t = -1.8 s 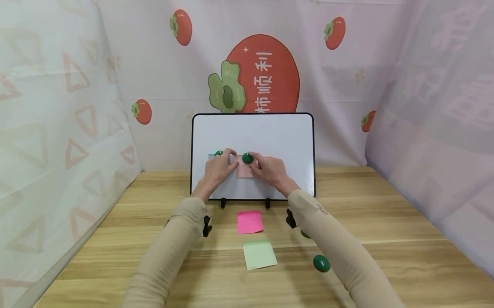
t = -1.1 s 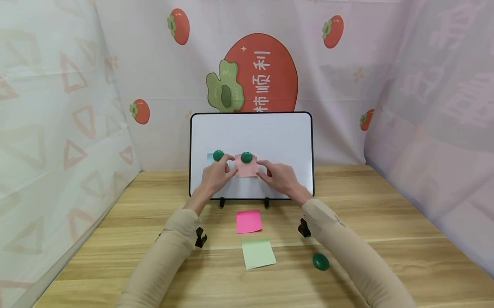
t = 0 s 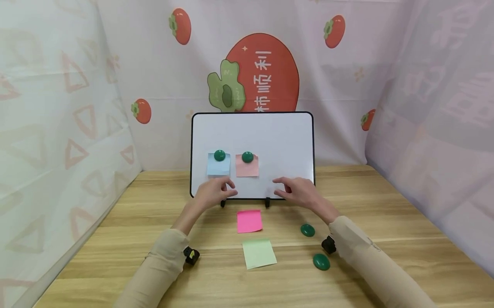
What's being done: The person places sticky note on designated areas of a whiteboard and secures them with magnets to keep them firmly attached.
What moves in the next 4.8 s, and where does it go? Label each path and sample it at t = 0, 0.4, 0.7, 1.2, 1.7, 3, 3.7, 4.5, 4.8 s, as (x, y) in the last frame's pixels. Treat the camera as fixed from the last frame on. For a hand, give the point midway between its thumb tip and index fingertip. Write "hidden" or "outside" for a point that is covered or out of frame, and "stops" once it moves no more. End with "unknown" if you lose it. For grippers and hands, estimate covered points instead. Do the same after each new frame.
left hand: (235, 192) (235, 201) (239, 206) (240, 209) (242, 214) (239, 221) stops
right hand: (275, 189) (281, 195) (287, 198) (292, 204) (294, 212) (305, 226) (309, 232) stops

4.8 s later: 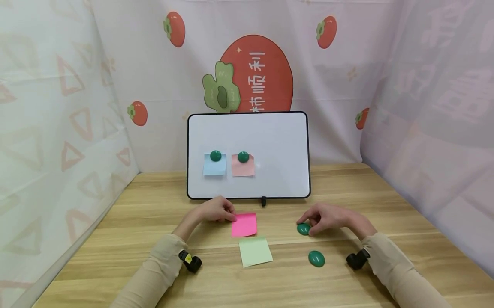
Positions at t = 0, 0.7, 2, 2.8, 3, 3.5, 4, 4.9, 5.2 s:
hot pink sticky note: (244, 225) (246, 220) (261, 187) (265, 170) (268, 167) (268, 162) stops
round green magnet: (303, 228) (303, 228) (304, 228) (303, 227) (303, 228) (304, 228) (304, 228) (300, 224) (296, 216)
left hand: (235, 221) (237, 216) (249, 184) (257, 164) (259, 162) (258, 156) stops
right hand: (304, 230) (304, 230) (305, 230) (304, 230) (305, 230) (304, 230) (305, 230) (301, 226) (296, 218)

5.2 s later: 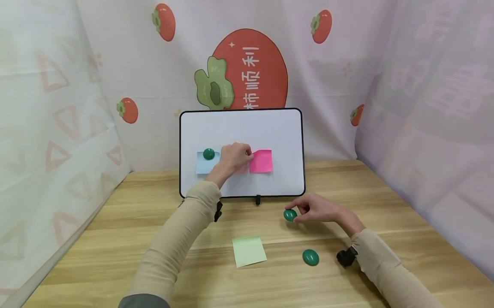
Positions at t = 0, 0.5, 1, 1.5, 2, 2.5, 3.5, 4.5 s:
round green magnet: (290, 215) (278, 194) (271, 172) (264, 156) (262, 150) stops
left hand: (251, 156) (251, 155) (252, 156) (252, 156) (253, 156) (253, 155) (250, 154) (240, 173)
right hand: (290, 217) (278, 197) (272, 176) (265, 158) (263, 151) (262, 151) (263, 152) (270, 173)

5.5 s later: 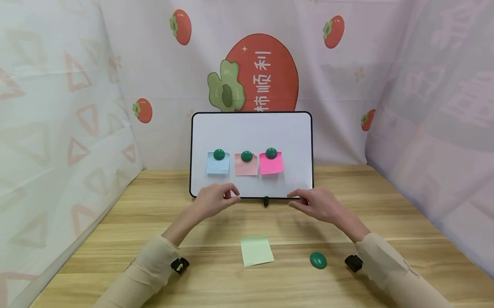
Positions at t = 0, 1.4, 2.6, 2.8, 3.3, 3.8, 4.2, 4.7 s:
light green sticky note: (257, 252) (257, 252) (258, 251) (257, 251) (253, 256) stops
left hand: (239, 200) (242, 231) (240, 249) (240, 249) (241, 247) stops
right hand: (290, 203) (301, 234) (312, 255) (313, 255) (316, 258) (317, 261) stops

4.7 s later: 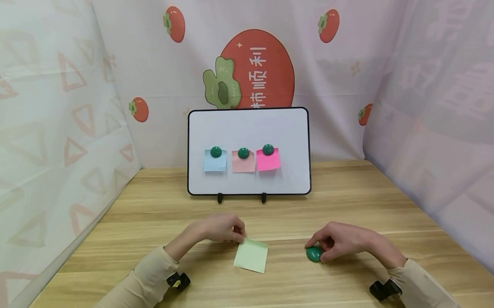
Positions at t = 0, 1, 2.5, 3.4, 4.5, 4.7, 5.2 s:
light green sticky note: (251, 256) (260, 246) (284, 194) (296, 167) (294, 156) stops
left hand: (242, 244) (247, 234) (271, 186) (284, 160) (283, 148) stops

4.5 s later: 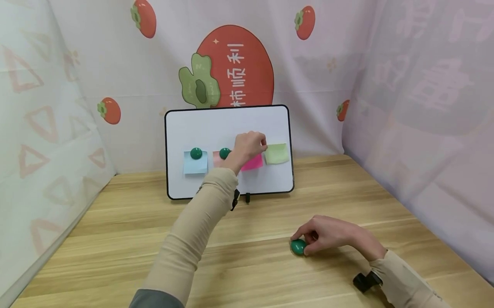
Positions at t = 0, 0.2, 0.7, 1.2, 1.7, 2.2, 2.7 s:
round green magnet: (299, 246) (299, 247) (297, 245) (295, 232) (287, 197) (279, 163) (277, 147)
right hand: (298, 249) (298, 248) (298, 247) (296, 235) (289, 201) (280, 167) (278, 149)

